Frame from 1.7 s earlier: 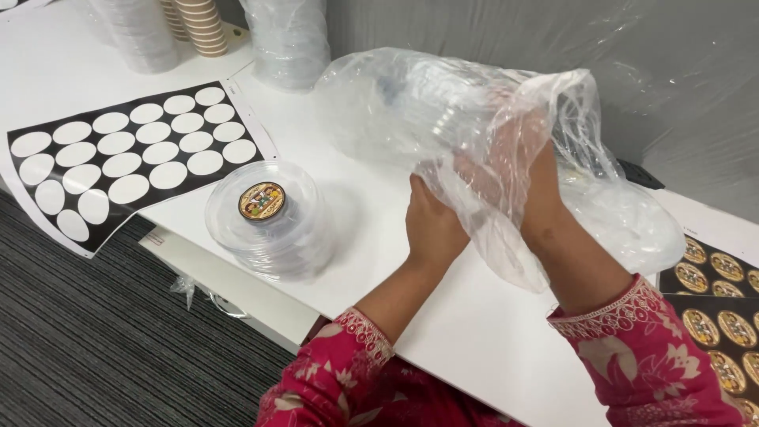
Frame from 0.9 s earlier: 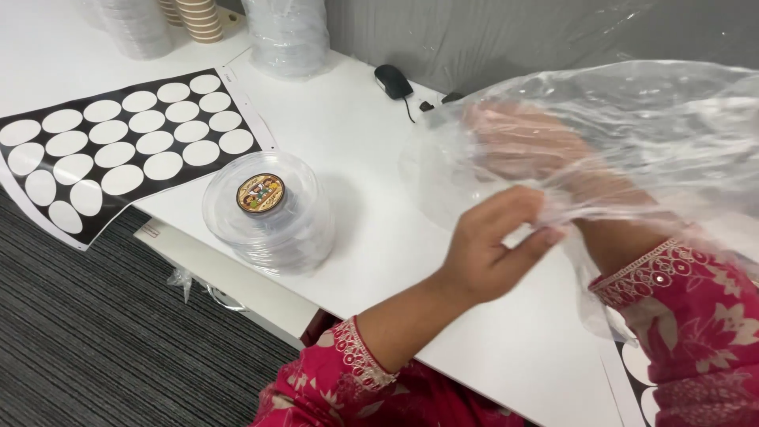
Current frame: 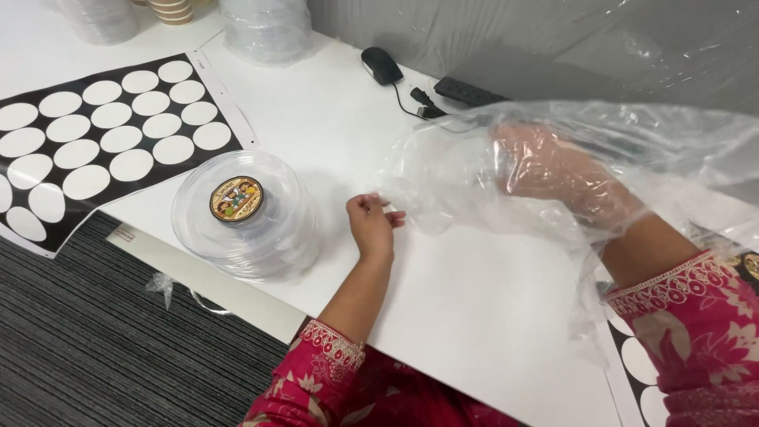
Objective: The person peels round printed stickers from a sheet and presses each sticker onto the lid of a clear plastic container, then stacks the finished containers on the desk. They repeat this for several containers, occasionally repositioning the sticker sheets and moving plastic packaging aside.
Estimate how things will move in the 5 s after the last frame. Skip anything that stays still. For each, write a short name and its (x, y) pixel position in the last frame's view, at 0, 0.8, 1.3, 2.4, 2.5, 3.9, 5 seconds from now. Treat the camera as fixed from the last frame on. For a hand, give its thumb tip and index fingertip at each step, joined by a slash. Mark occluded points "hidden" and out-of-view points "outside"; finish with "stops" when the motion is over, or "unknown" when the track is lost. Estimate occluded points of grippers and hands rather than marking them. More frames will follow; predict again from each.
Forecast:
clear plastic bag: (557, 172) (577, 230) (550, 286) (531, 193) (537, 177) (534, 233) (490, 201)
small stack of stickered clear lids: (463, 168) (472, 175) (480, 193) hidden hidden (475, 192) (475, 192)
left hand: (378, 193)/(378, 197) (565, 327)/(567, 322) (506, 280)/(518, 288) (432, 237)/(414, 231) (433, 217)/(416, 202) (470, 239)/(499, 189) (455, 160)/(462, 157)
right hand: (482, 173)/(506, 125) (478, 184)/(493, 146) (519, 201)/(515, 173) unknown

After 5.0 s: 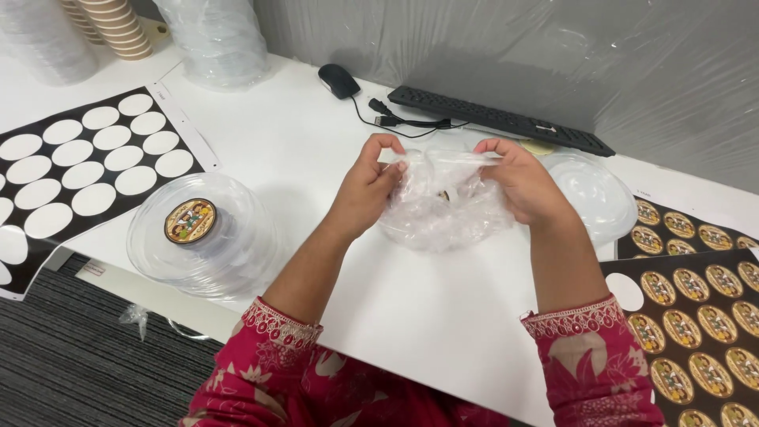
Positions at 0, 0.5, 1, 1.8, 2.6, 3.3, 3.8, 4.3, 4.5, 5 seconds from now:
clear plastic bag: (445, 199) (453, 190) (468, 224) (450, 191) (455, 219) (434, 207) stops
tall stack of stickered clear lids: (198, 232) (198, 232) (198, 232) (198, 232) (198, 232) (198, 232) (211, 230) (199, 216) (197, 214) (325, 258)
left hand: (403, 163)/(410, 160) (418, 195)/(427, 139) (434, 189)/(423, 170) (396, 170)/(405, 150) (394, 186)/(391, 165) (245, 265)/(223, 244) (141, 240)/(147, 224) (127, 226)/(137, 208) (143, 226)/(115, 201) (276, 270)/(247, 205)
right hand: (476, 172)/(473, 157) (441, 216)/(438, 177) (482, 185)/(492, 176) (506, 188)/(484, 167) (452, 249)/(467, 185) (387, 301)/(380, 275) (252, 207)/(263, 180) (245, 192)/(259, 172) (252, 193)/(265, 168) (393, 263)/(416, 188)

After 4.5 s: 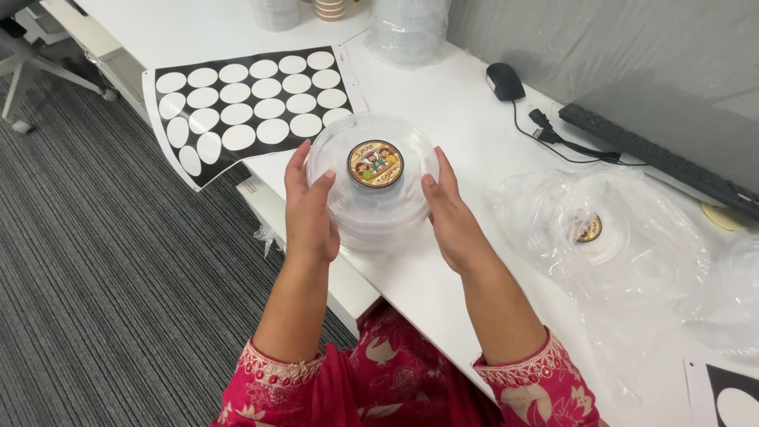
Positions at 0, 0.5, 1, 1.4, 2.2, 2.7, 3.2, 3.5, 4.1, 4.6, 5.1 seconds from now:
clear plastic bag: (607, 261) (607, 261) (629, 255) (608, 244) (589, 214) (565, 212) (567, 215) (577, 207) (597, 224) (595, 232) (586, 237)
tall stack of stickered clear lids: (375, 178) (531, 277) (744, 375) (628, 286) (575, 211) stops
left hand: (329, 173)/(311, 143) (471, 268)/(455, 192) (616, 274)/(604, 237) (547, 256)/(583, 205) (579, 285)/(621, 242) (497, 175)/(497, 181) (502, 178)/(496, 170) (657, 285)/(685, 264) (586, 254)/(611, 234) (574, 252)/(611, 224) (484, 285)/(479, 212)
right hand: (430, 175)/(438, 153) (586, 308)/(626, 233) outside (680, 290)/(633, 274) (634, 233)/(668, 236) (605, 216)/(632, 223) (623, 242)/(618, 225) (589, 266)/(601, 237) (617, 283)/(616, 278) (631, 314)/(640, 279) (609, 315)/(597, 299)

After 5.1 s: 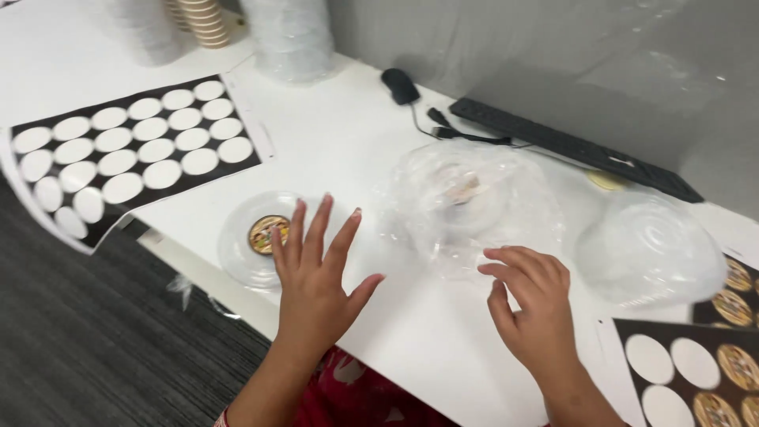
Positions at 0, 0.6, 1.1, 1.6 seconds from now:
short stack of stickered clear lids: (268, 238) (287, 230) (291, 237) (289, 223)
left hand: (383, 281)/(358, 213) (216, 215)/(236, 204) (231, 213)/(251, 207) (240, 209)/(238, 186)
right hand: (496, 284)/(482, 272) (335, 240)/(345, 217) (343, 234)/(340, 224) (344, 246)/(347, 205)

